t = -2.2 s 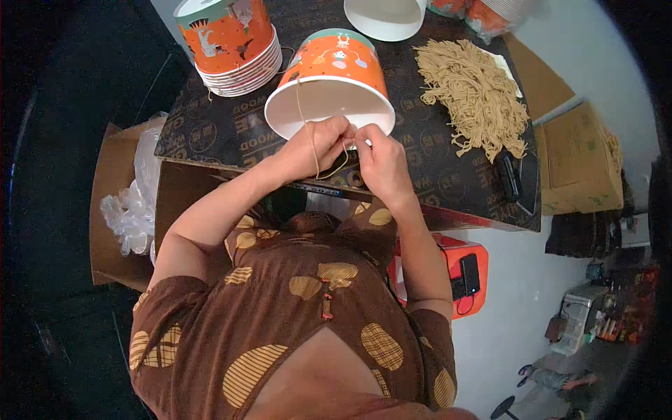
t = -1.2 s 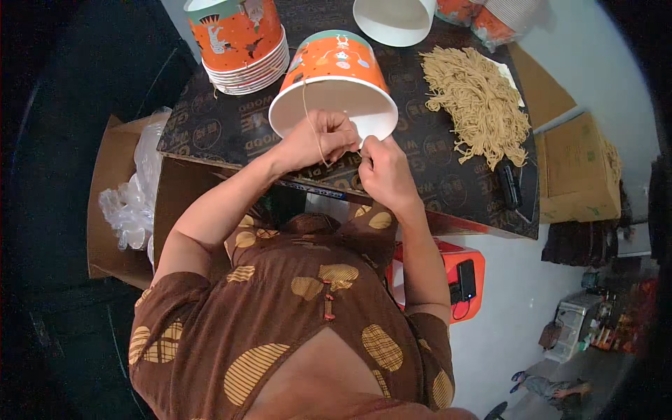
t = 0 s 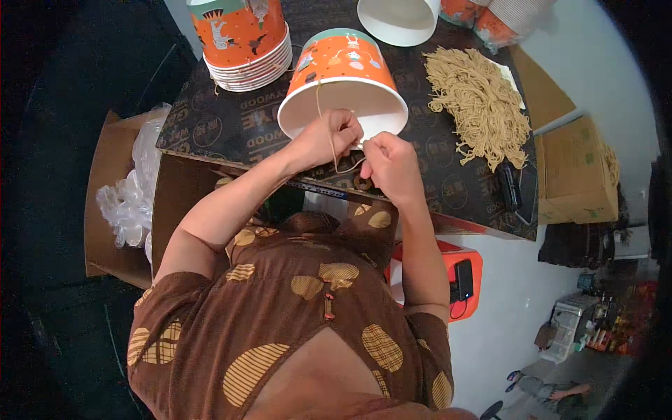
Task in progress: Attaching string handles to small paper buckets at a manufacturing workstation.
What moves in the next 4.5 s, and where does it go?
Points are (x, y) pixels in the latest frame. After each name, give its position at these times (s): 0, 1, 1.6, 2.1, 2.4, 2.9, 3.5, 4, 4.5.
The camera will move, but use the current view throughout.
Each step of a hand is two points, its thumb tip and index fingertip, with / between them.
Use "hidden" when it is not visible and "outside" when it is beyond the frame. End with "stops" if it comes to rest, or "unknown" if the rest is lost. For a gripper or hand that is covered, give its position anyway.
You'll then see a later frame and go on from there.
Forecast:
tan string handle: (333, 149) (342, 147) (345, 152) (346, 154) (345, 157) (339, 158) stops
left hand: (363, 128)/(358, 138) (357, 141)/(356, 142) (363, 145)/(358, 145) (361, 145)/(356, 146) (363, 142)/(360, 143) (357, 141)/(360, 135) (354, 148)/(351, 149) stops
right hand: (368, 143)/(366, 154) (368, 153)/(374, 150) (381, 149)/(382, 150) (372, 154)/(381, 146) (366, 153)/(376, 145) (368, 150)/(374, 150) (368, 149)/(370, 147) stops

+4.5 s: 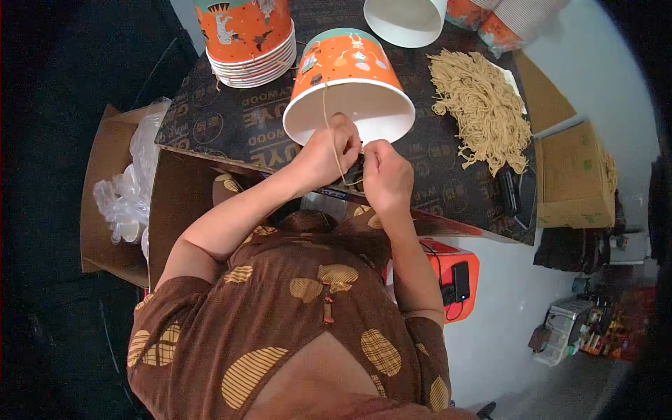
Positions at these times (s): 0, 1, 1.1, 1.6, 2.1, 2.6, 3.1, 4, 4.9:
orange Halloween paper bucket: (348, 88) (348, 87) (352, 86) (356, 85) (264, 180) (232, 187) (142, 24) (248, 7) (250, 10)
left hand: (355, 148)/(350, 146) (352, 142)/(348, 142) (354, 142)/(349, 142) (280, 154)/(293, 151) (185, 203)/(203, 87) (145, 205)/(142, 183) unknown
right hand: (369, 149)/(368, 149) (371, 161)/(375, 159) (371, 163)/(373, 161) (391, 131)/(402, 134) (337, 179)/(343, 141) (312, 177)/(312, 144) (436, 161)/(439, 144) (430, 166)/(430, 158) (422, 170)/(426, 161)

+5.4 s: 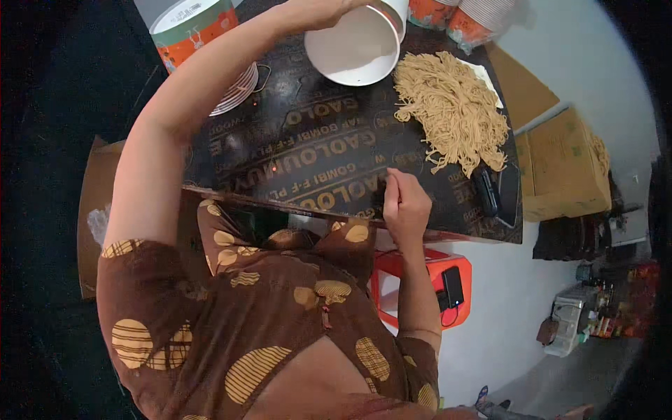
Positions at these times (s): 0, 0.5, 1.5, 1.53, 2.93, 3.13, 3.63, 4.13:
orange Halloween paper bucket: (355, 42) (328, 90) (318, 69) (313, 71) (330, 110) (331, 110) (327, 114) (312, 113)
tan string handle: hidden hidden (416, 148) (398, 158) (387, 167) stops
left hand: (341, 13)/outside (290, 59)/(312, 34) (301, 124)/(309, 113) (301, 125)/(309, 113) (323, 175)/(317, 171) (323, 177)/(318, 172) (336, 178)/(336, 171) (343, 162)/(341, 153)
right hand: (394, 178)/(394, 171) (449, 158)/(449, 153) (381, 179)/(382, 177) (359, 201)/(359, 199) (338, 171)/(342, 176) (337, 170)/(341, 174) (350, 171)/(354, 173) (352, 162)/(357, 172)

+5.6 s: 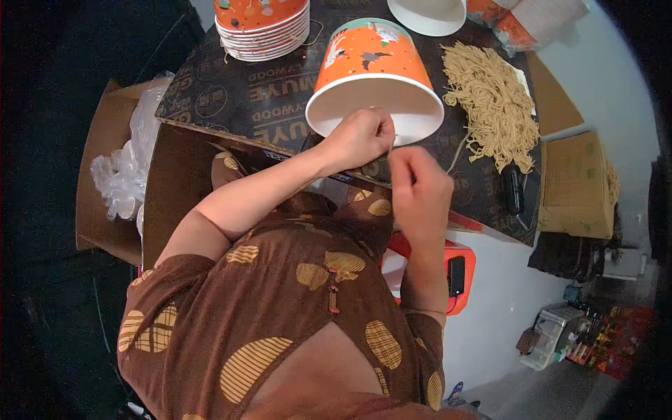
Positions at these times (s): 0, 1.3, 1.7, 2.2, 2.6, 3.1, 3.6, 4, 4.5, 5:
orange Halloween paper bucket: (375, 82) (369, 80) (364, 83) (364, 83) (361, 84) (363, 84) (353, 76) (355, 77) (366, 78) (369, 76)
tan string handle: (453, 166) (372, 161) (363, 171) (362, 174) (367, 165) (366, 164) (363, 158) (367, 161) (368, 167) (378, 180)
left hand: (389, 138)/(383, 139) (382, 141)/(380, 141) (381, 137)/(385, 132) (379, 133)/(381, 127) (384, 133)/(386, 129) (378, 133)/(378, 136) (367, 131)/(363, 134) (380, 131)/(374, 139) (379, 140)/(373, 147) (377, 140)/(377, 137)
right hand: (391, 161)/(393, 160) (399, 144)/(401, 136) (394, 140)/(396, 132) (397, 144)/(400, 124) (395, 142)/(393, 124) (392, 146)/(395, 143) (392, 158)/(395, 151) (393, 155)/(394, 145) (389, 149)/(382, 155) (392, 148)/(387, 156)

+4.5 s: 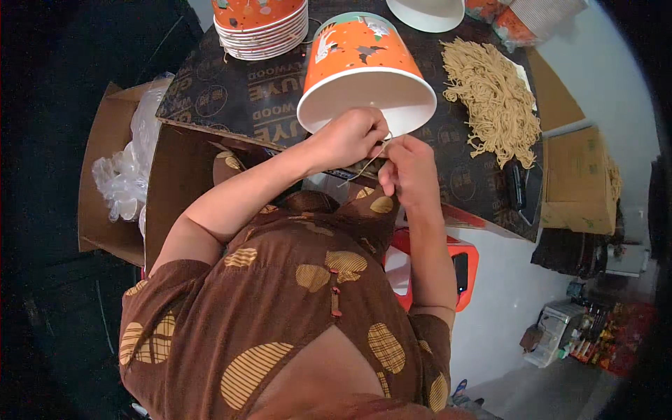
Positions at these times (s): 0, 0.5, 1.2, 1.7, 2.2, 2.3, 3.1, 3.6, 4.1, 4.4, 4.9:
orange Halloween paper bucket: (364, 76) (367, 73) (363, 76) (363, 75) (370, 72) (369, 71) (363, 73) (364, 73) (376, 76) stops
tan string handle: (369, 164) (378, 177) (375, 174) (368, 184) (370, 184) (370, 184) (376, 134) (372, 138) (362, 185) stops
left hand: (379, 137)/(373, 144) (377, 137)/(376, 134) (380, 132)/(374, 139) (376, 130)/(380, 131) (369, 135)/(370, 130) (368, 134)/(369, 129) (367, 135)/(362, 136) (367, 132)/(363, 137) (366, 134)/(368, 132) (360, 133)/(362, 130) (362, 130)/(359, 131)
right hand: (389, 146)/(382, 152) (391, 145)/(387, 153) (383, 145)/(393, 139) (388, 140)/(390, 139) (388, 136)/(391, 137) (387, 136)/(390, 136) (378, 136)/(383, 134) (375, 144)/(374, 135) (377, 142)/(378, 140) stops

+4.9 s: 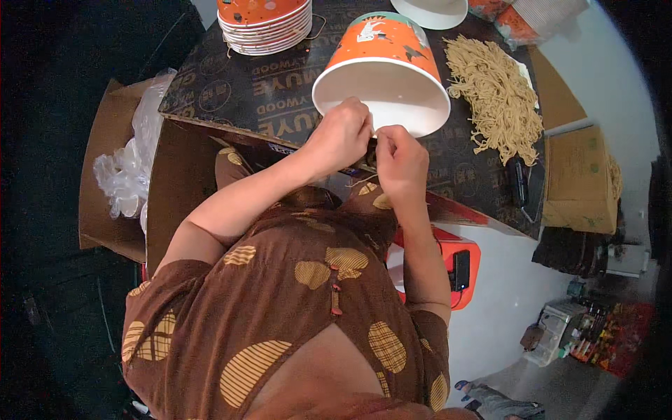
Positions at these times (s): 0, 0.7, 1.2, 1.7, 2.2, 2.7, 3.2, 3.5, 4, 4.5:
orange Halloween paper bucket: (382, 71) (373, 67) (366, 59) (350, 38) (368, 73) (333, 63) (337, 48) (368, 56) (344, 73) (336, 73)
tan string handle: (370, 176) (384, 144) (404, 192) (358, 134) (336, 169) (323, 161) (322, 152) (335, 149) (320, 168) (328, 172)
left hand: (366, 125)/(363, 126) (370, 125)/(358, 125) (348, 77)/(349, 39) (333, 75)/(342, 73) (340, 110)/(348, 112) (313, 105)/(323, 104) (326, 90)/(331, 96) (352, 99)/(360, 103) (333, 114)/(340, 118) (324, 117)/(335, 124)
right hand: (381, 136)/(383, 136) (393, 135)/(401, 149) (422, 97)/(428, 103) (388, 188)/(388, 182) (458, 159)/(459, 146) (465, 155)/(466, 143) (453, 161)/(451, 157) (378, 154)/(341, 157) (426, 133)/(405, 119) (449, 132)/(440, 133)

